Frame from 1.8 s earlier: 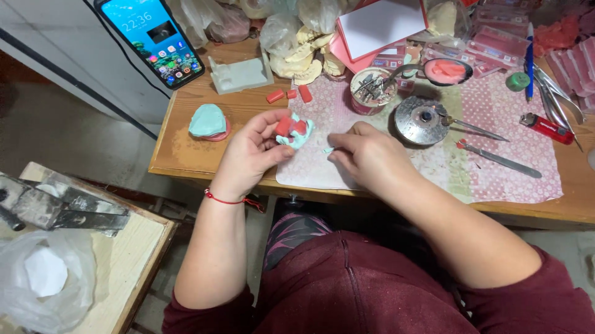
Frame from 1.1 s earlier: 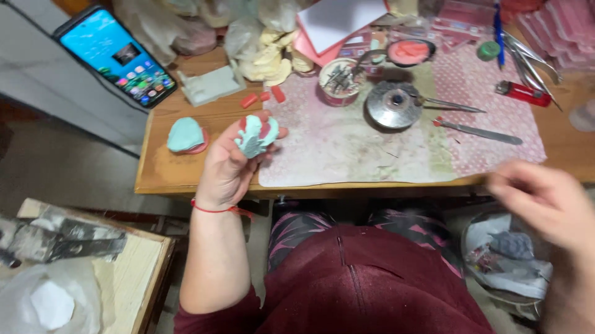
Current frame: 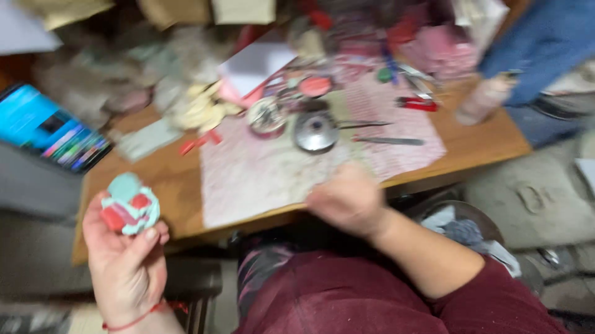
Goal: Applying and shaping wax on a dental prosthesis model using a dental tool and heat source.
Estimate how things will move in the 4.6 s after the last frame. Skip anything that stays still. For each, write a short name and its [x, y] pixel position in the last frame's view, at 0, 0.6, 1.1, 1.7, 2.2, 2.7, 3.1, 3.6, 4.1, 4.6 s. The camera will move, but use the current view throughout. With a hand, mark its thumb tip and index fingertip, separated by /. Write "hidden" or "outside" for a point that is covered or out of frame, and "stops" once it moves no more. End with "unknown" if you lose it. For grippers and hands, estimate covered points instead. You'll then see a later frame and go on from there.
teal lower dental cast with red wax blocks: [130, 211] [240, 145] [238, 151] [238, 151] [227, 154] [231, 157] [232, 157] [232, 156] [232, 159] [227, 160]
translucent alcohol torch bottle: [484, 99] [421, 128] [296, 168] [295, 169] [291, 168] [278, 176] [281, 173] [278, 176] [274, 175] [300, 159]
left hand: [155, 230]/[107, 199] [241, 164]/[218, 134] [239, 172]/[213, 141] [239, 173]/[215, 141] [250, 169]/[192, 146] [252, 166]/[206, 154] [253, 165]/[204, 155] [248, 169]/[204, 160] [248, 169]/[204, 166] [255, 165]/[202, 162]
right hand: [316, 203]/[313, 203] [403, 138]/[440, 107] [285, 190]/[292, 148] [285, 186]/[290, 148] [283, 195]/[291, 147] [263, 198]/[269, 157] [270, 194]/[274, 157] [270, 197]/[272, 159] [266, 204]/[264, 156] [293, 183]/[294, 137]

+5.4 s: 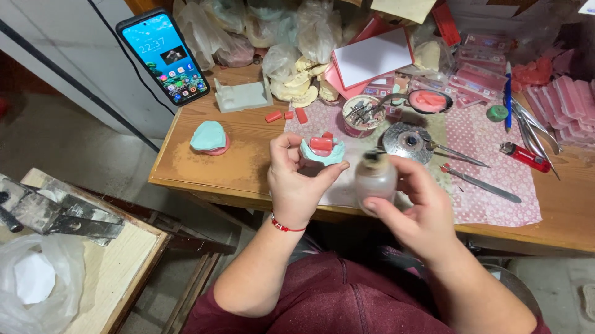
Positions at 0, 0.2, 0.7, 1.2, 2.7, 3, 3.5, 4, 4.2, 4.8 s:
teal lower dental cast with red wax blocks: [322, 148] [326, 152] [316, 150] [205, 152] [97, 211] [78, 214] outside [194, 144] [218, 144] [199, 152]
teal upper dental cast with U-shaped red wax rim: [209, 137] [209, 137] [209, 137] [209, 137] [327, 160] [329, 158] stops
translucent alcohol torch bottle: [376, 180] [446, 174] outside hidden hidden hidden hidden hidden hidden hidden
left hand: [342, 164]/[298, 140] [345, 171]/[307, 145] [328, 170]/[300, 140] [225, 164]/[185, 140] [107, 229]/[79, 200] [87, 230]/[55, 202] [27, 243]/outside [201, 169]/[196, 129] [218, 166]/[219, 130] [182, 150]/[187, 135]
right hand: [368, 203]/[384, 159] [436, 196]/[465, 156] outside unknown

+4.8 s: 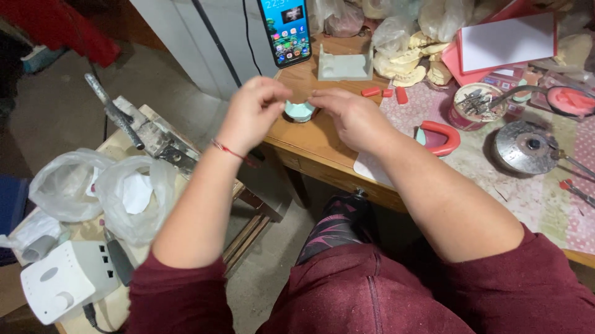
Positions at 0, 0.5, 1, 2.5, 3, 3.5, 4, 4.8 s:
left hand: [285, 105]/[292, 92] [274, 113]/[298, 112] [276, 113]/[300, 113] [275, 116]/[299, 116] [269, 121]/[287, 100] [272, 119]/[295, 114] [276, 118]/[297, 113] [338, 138]/[341, 110]
right hand: [327, 107]/[311, 102] [332, 109]/[314, 108] [335, 110]/[312, 108] [340, 109]/[315, 109] [333, 108]/[315, 100] [336, 112]/[318, 107] [336, 111]/[320, 109] [430, 193]/[417, 180]

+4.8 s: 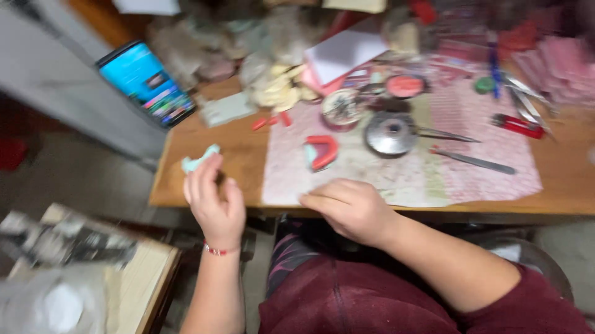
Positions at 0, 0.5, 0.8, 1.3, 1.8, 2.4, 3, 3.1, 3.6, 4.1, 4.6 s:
slim metal wax spatula: [447, 135] [447, 135] [447, 135] [447, 135] [447, 135] [441, 136] [450, 117] stops
round metal alcohol burner: [390, 135] [390, 135] [390, 135] [390, 135] [390, 135] [390, 135] [390, 130] [389, 126] [389, 121] stops
flat steel scalpel: [478, 162] [463, 157] [475, 150] [519, 124] stops
left hand: [228, 181]/[217, 157] [365, 176]/[351, 149] [362, 171]/[357, 151] [399, 189]/[392, 165] [288, 132]/[287, 128] [363, 144]/[350, 147] [398, 156]/[400, 153] [397, 152]/[400, 148] [393, 144]/[397, 143] stops
right hand: [314, 205]/[300, 197] [461, 164]/[464, 153] [460, 159]/[460, 147] [400, 182]/[400, 179] [439, 167]/[452, 153] [471, 147]/[471, 142] [435, 103]/[434, 101] [420, 95]/[421, 94] [414, 95]/[417, 94] [427, 89]/[415, 91] [433, 95]/[412, 92]

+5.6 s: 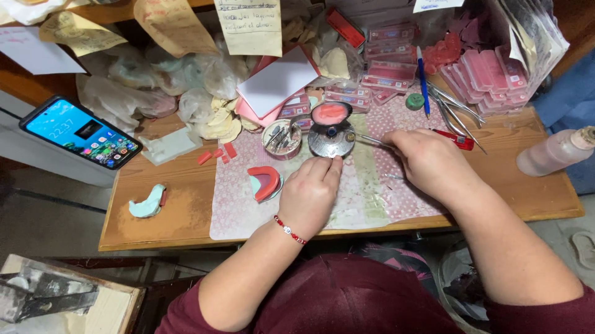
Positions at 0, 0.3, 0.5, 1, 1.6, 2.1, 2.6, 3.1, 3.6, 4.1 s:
teal upper dental cast with U-shaped red wax rim: [265, 184] [265, 184] [265, 184] [264, 183] [302, 209] [313, 199] [315, 198] [303, 189] [300, 172] [290, 174]
slim metal wax spatula: [381, 144] [405, 163] [428, 169] [412, 172] [338, 184] [357, 180] [358, 180] [365, 185] [383, 179] [377, 182]
left hand: [334, 171]/[338, 159] [342, 193]/[337, 164] [339, 225]/[334, 213] [284, 196]/[235, 158] [285, 228]/[295, 181] [320, 208]/[296, 171] [322, 214]/[292, 169] [319, 212]/[284, 159] [309, 196]/[281, 152] [305, 193]/[276, 167]
right hand: [397, 150]/[387, 141] [420, 169]/[409, 149] [414, 184]/[421, 169] [396, 171]/[407, 180] [324, 209]/[338, 187] [332, 209]/[357, 186] [336, 208]/[360, 186] [339, 205]/[363, 190] [366, 188]/[380, 182] [361, 193]/[373, 186]

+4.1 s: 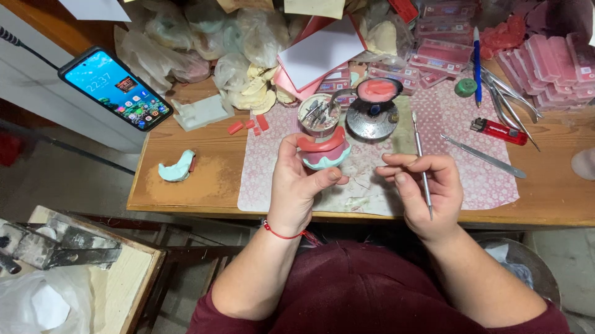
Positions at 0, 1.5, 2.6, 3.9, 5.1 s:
teal upper dental cast with U-shaped red wax rim: [324, 150] [284, 154] [283, 152] [286, 148] [276, 149]
slim metal wax spatula: [422, 165] [401, 169] [417, 142] [425, 128] [420, 116]
left hand: [341, 170]/[311, 141] [298, 179]/[269, 132] [295, 173]/[264, 132] [302, 174]/[265, 121] [295, 169]/[262, 130]
right hand: [397, 176]/[412, 170] [381, 170]/[385, 160] [422, 151]/[425, 142] [436, 149]/[419, 144] [416, 107]/[399, 106]

